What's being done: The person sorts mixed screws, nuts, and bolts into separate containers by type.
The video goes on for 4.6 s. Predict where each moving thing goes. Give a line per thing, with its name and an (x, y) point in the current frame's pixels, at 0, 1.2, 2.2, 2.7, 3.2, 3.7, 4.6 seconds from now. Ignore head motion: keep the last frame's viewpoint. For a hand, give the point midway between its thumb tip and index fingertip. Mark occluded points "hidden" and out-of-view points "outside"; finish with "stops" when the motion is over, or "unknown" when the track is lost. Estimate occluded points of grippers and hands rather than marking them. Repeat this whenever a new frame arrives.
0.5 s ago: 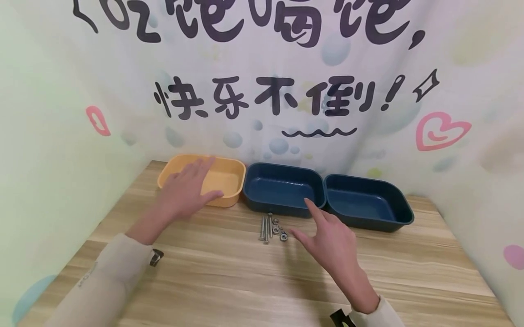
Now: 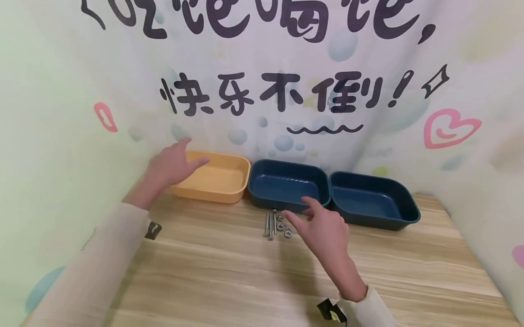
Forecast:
long silver bolt: (270, 226) (270, 226) (269, 218) (268, 220) (267, 220) (263, 215) (246, 192)
left hand: (198, 148) (168, 157) (171, 161) stops
right hand: (292, 206) (277, 221) (266, 235) (265, 237) (266, 235) (268, 227) (250, 205)

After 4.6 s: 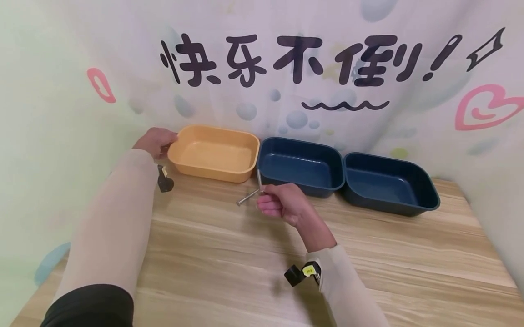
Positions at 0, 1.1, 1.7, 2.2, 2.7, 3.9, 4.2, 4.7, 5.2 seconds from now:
long silver bolt: (260, 180) (237, 149) (191, 156) (191, 156) (191, 156) (191, 156) hidden hidden hidden
long silver bolt: (248, 197) (248, 197) (248, 197) (248, 197) (248, 197) (248, 197) (260, 211) (255, 209) (254, 207)
right hand: (259, 189) (236, 150) (238, 151) (242, 156) (254, 161) (271, 193) (266, 200) (261, 203) (266, 209)

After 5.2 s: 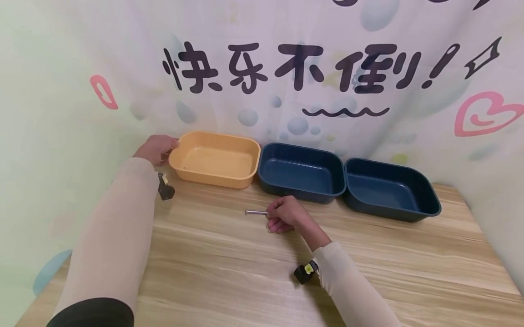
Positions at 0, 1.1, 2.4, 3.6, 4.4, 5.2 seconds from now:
long silver bolt: (256, 213) (252, 196) (249, 159) (216, 152) stops
right hand: (267, 214) (261, 201) (253, 158) (257, 160) (273, 174) (285, 197)

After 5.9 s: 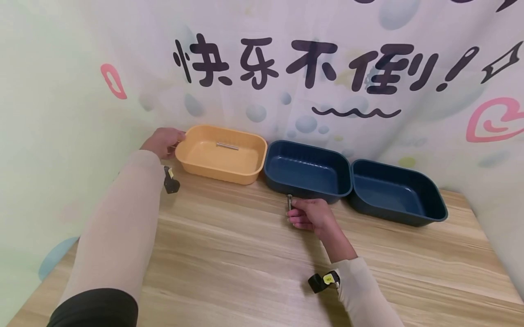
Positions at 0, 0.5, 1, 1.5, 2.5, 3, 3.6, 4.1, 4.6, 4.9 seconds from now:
silver hex-head bolt: (290, 204) (288, 204) (284, 203) (281, 204) (269, 182) (261, 163) (257, 152) (253, 149) (234, 165) (234, 165)
right hand: (290, 202) (289, 204) (282, 209) (283, 210) (269, 190) (262, 171) (260, 158) (258, 149) stops

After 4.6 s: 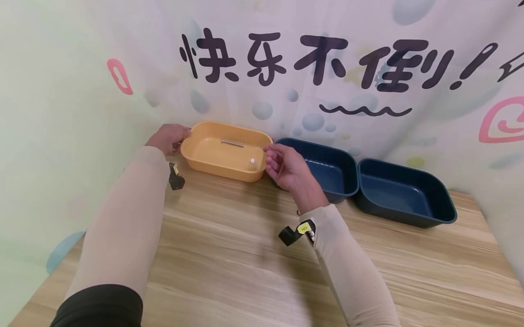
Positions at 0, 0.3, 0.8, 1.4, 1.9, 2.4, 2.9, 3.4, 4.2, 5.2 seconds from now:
left hand: (191, 132) (190, 132) (190, 135) (188, 134) (214, 116) (250, 130) (260, 145) (268, 150) stops
right hand: (266, 144) (267, 144) (267, 145) (277, 145) (293, 152) (302, 167) (303, 189) (302, 205) (297, 212) (299, 203)

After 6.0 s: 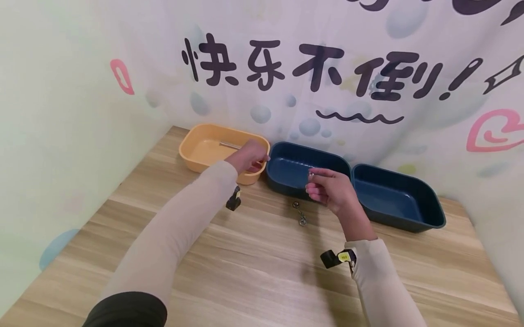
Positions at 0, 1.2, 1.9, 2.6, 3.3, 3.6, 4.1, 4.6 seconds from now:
right hand: (308, 173) (310, 168) (303, 185) (299, 199) (295, 201) (294, 202) stops

